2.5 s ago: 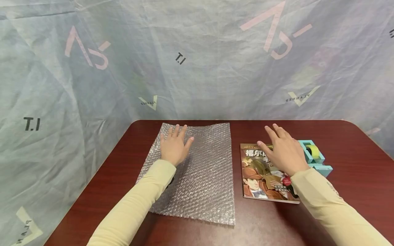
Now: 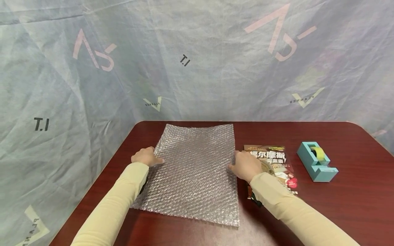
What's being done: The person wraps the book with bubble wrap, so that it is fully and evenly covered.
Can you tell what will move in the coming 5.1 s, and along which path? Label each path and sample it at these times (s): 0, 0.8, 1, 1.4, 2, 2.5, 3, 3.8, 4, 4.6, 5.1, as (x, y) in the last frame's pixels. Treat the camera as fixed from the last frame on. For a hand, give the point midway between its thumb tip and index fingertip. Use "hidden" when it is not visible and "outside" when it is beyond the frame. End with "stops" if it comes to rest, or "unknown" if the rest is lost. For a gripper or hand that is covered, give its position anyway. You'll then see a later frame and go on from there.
right hand: (232, 161) (230, 177) (231, 177) (233, 176) (233, 177) (233, 177) (234, 179) (233, 177) (233, 175) (234, 164) (245, 152)

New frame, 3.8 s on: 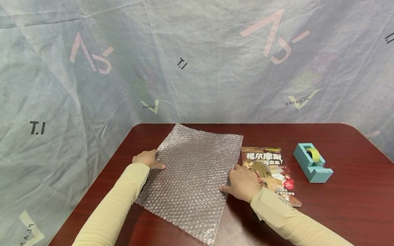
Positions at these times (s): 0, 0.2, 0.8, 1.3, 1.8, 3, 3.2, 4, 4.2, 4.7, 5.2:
left hand: (160, 160) (159, 159) (164, 152) (180, 147) (200, 147) (241, 167) (244, 172) (250, 177) (249, 178) (250, 168) (250, 170)
right hand: (227, 187) (227, 185) (230, 172) (243, 162) (262, 156) (281, 172) (283, 175) (283, 180) stops

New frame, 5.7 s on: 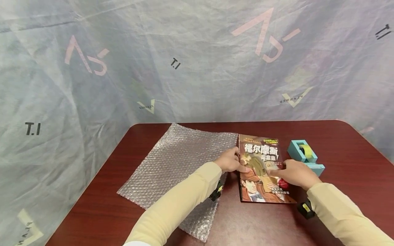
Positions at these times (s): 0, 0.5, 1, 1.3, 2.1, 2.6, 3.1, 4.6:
brown illustrated detective book: (263, 168) (263, 169) (261, 172) (259, 171) (254, 166) (244, 163) (233, 160) (202, 157)
left hand: (247, 166) (245, 166) (242, 167) (240, 166) (235, 160) (228, 159) (215, 153) (185, 151)
right hand: (278, 173) (280, 169) (278, 170) (277, 170) (273, 167) (262, 163) (250, 159) (218, 157)

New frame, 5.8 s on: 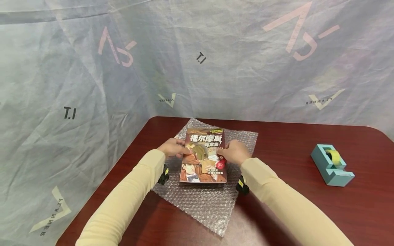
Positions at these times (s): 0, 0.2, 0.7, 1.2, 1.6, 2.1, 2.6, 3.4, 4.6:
left hand: (189, 148) (187, 149) (187, 152) (187, 154) (187, 155) (188, 160) (187, 161) (186, 160) (178, 152)

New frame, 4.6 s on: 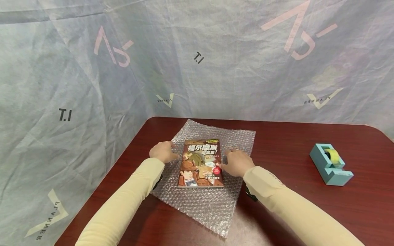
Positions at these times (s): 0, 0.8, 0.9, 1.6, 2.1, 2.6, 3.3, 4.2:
left hand: (176, 153) (173, 159) stops
right hand: (224, 159) (226, 166) stops

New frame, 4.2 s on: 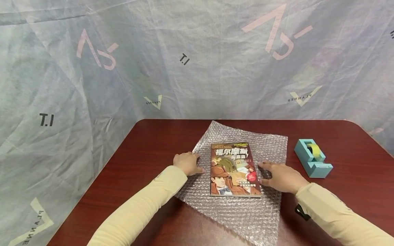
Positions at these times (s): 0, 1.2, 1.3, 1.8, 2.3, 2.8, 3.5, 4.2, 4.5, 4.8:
left hand: (201, 163) (214, 210) (213, 213) (213, 206) (216, 196) (216, 187) (221, 183) (225, 179) (236, 183) (247, 185)
right hand: (260, 174) (275, 197) (274, 199) (270, 197) (268, 193) (263, 184) (252, 188) (254, 184) stops

